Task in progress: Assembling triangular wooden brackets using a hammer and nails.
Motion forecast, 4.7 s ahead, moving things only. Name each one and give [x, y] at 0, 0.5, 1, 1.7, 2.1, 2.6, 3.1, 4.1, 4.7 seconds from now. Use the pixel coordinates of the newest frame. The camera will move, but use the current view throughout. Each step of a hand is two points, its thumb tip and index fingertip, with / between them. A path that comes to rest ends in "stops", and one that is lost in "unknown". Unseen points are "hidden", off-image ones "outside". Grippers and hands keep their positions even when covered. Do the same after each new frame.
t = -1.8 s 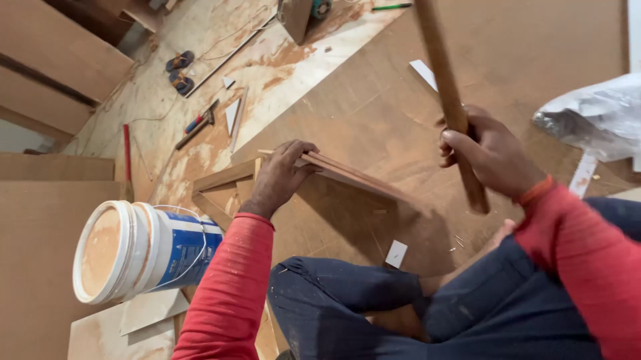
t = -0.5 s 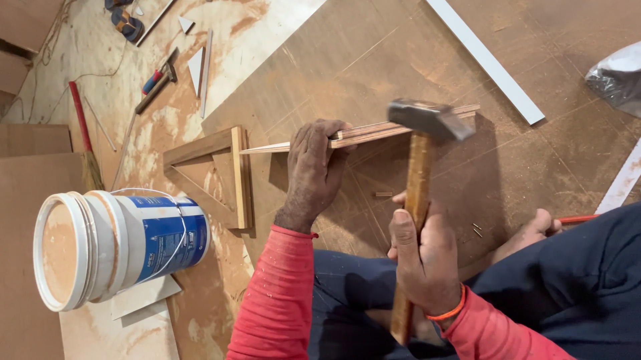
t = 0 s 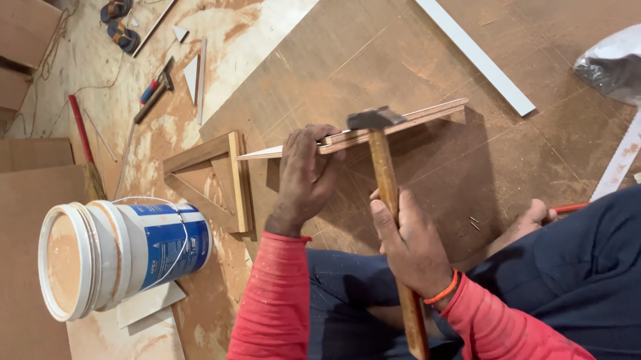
hammer with long wooden handle: [391, 205] [439, 201] [448, 183] [442, 192] [451, 183] [438, 185] stops
white laminated triangular plywood panel: [361, 135] [393, 117] [403, 122] [392, 121] [378, 128] [361, 123] [366, 129] [362, 163] [361, 173]
left hand: [340, 148]/[333, 131] [325, 111]/[329, 113] [329, 101]/[325, 115] [329, 95]/[324, 112] [325, 96]/[323, 114] [324, 93]/[318, 109] [321, 105]/[320, 112] [347, 188]/[336, 175] [332, 198]/[307, 177]
right hand: [377, 203]/[377, 201] [448, 164]/[449, 159] [461, 146]/[453, 151] [447, 154]/[448, 158] [452, 161]/[472, 150] [432, 123]/[451, 87] [444, 124]/[451, 101] [426, 146]/[447, 114] [400, 170]/[390, 143]

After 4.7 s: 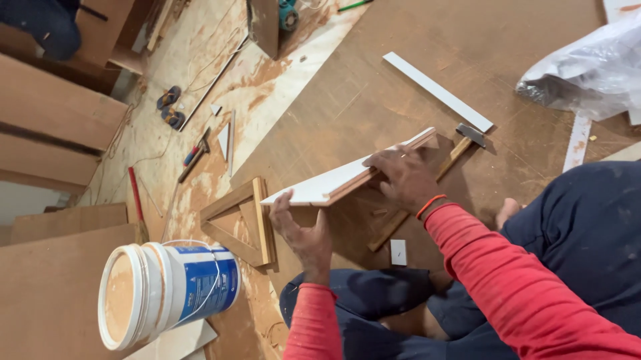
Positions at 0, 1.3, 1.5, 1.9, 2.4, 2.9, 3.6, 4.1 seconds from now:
white laminated triangular plywood panel: [340, 178] [332, 165] [318, 166] [297, 179] [304, 172] stops
long white laminated strip: [438, 92] [438, 92] [438, 92] [438, 92] [438, 92] [425, 107] [344, 231] [324, 219]
left hand: [324, 209]/[301, 190] [303, 226]/[306, 219] [298, 225]/[291, 218] [285, 228]/[280, 224] [318, 241]/[294, 227] [305, 230]/[295, 219] [348, 228]/[347, 215] [335, 202]/[321, 187]
right hand: [381, 185]/[370, 162] [374, 185]/[377, 179] [371, 215]/[372, 204] [393, 235]/[400, 223] [420, 166]/[423, 146] [453, 139]/[469, 128] [357, 226]/[357, 209] [390, 290]/[387, 257]

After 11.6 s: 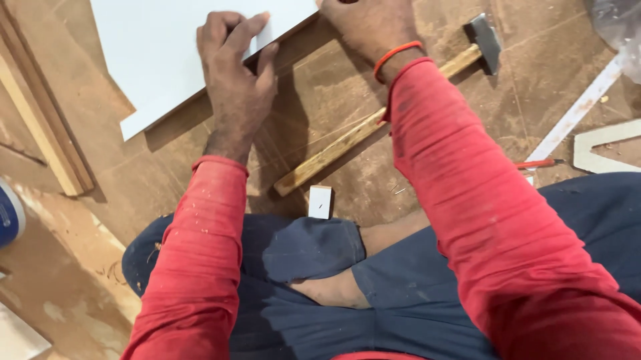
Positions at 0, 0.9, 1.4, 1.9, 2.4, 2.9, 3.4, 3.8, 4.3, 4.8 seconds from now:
long white laminated strip: [215, 72] [210, 69] [212, 70] [211, 83] [213, 88] [213, 86] [205, 92] [210, 88] [222, 84] [217, 87]
small plywood spacer block: hidden outside [309, 2] [303, 3] [305, 8] [299, 9] [295, 10] [299, 8] [312, 7] [314, 5]
left hand: [274, 49]/[266, 20] [269, 45]/[262, 15] [266, 45]/[259, 15] [261, 59]/[247, 32] [263, 61]/[252, 39] [266, 61]/[254, 38] [259, 66]/[246, 46] [264, 62]/[250, 40] [272, 61]/[260, 40] [266, 62]/[254, 43]
right hand: [329, 9]/[336, 2] outside [315, 0]/[331, 0] [308, 9]/[315, 8] [309, 16]/[313, 14] [305, 16]/[308, 13] [301, 17]/[307, 12] [306, 15]/[308, 13] [328, 18]/outside [329, 13]/[334, 3]

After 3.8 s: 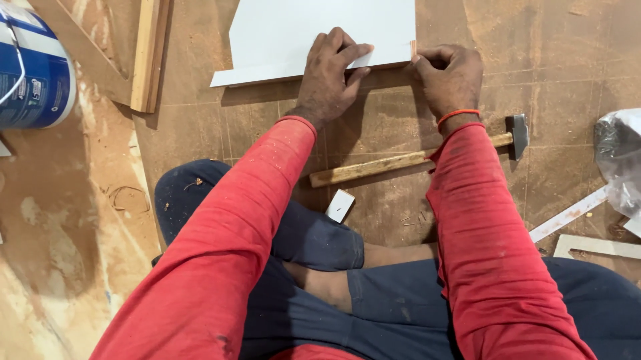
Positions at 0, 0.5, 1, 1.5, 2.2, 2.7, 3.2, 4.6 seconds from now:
small plywood spacer block: [414, 49] [407, 56] [412, 54] [424, 47] [423, 49] [426, 47] [432, 41] [459, 38]
right hand: [416, 56]/[417, 56] [427, 68]/[428, 50] [425, 65]/[431, 61] [411, 61]/[414, 61] [411, 64]/[414, 63] [413, 65]/[415, 64] [417, 64]/[420, 60] [428, 65]/[433, 55]

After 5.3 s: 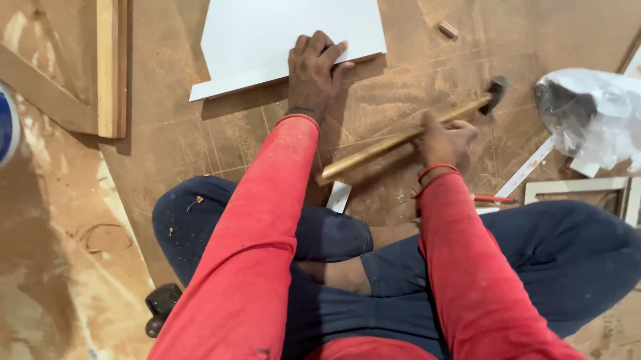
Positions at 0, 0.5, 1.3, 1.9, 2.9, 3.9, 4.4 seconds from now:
hammer with long wooden handle: [416, 134] [464, 78] [436, 92] [430, 86] [417, 39] [380, 65] [357, 80]
long white laminated strip: [287, 69] [290, 68] [293, 68] [293, 67] [315, 58] [319, 58] [332, 54]
left hand: [352, 63]/[344, 45] [355, 71]/[349, 51] [355, 68]/[350, 50] [355, 67]/[349, 49] [276, 74]/[270, 53] [300, 66]/[282, 58] [296, 61]/[283, 62]
right hand: [427, 115]/[451, 121] [454, 73]/[470, 77] [422, 96]/[442, 93] [414, 91]/[436, 90] [388, 51]/[407, 47] [396, 53]/[420, 52] [358, 94]/[372, 89]

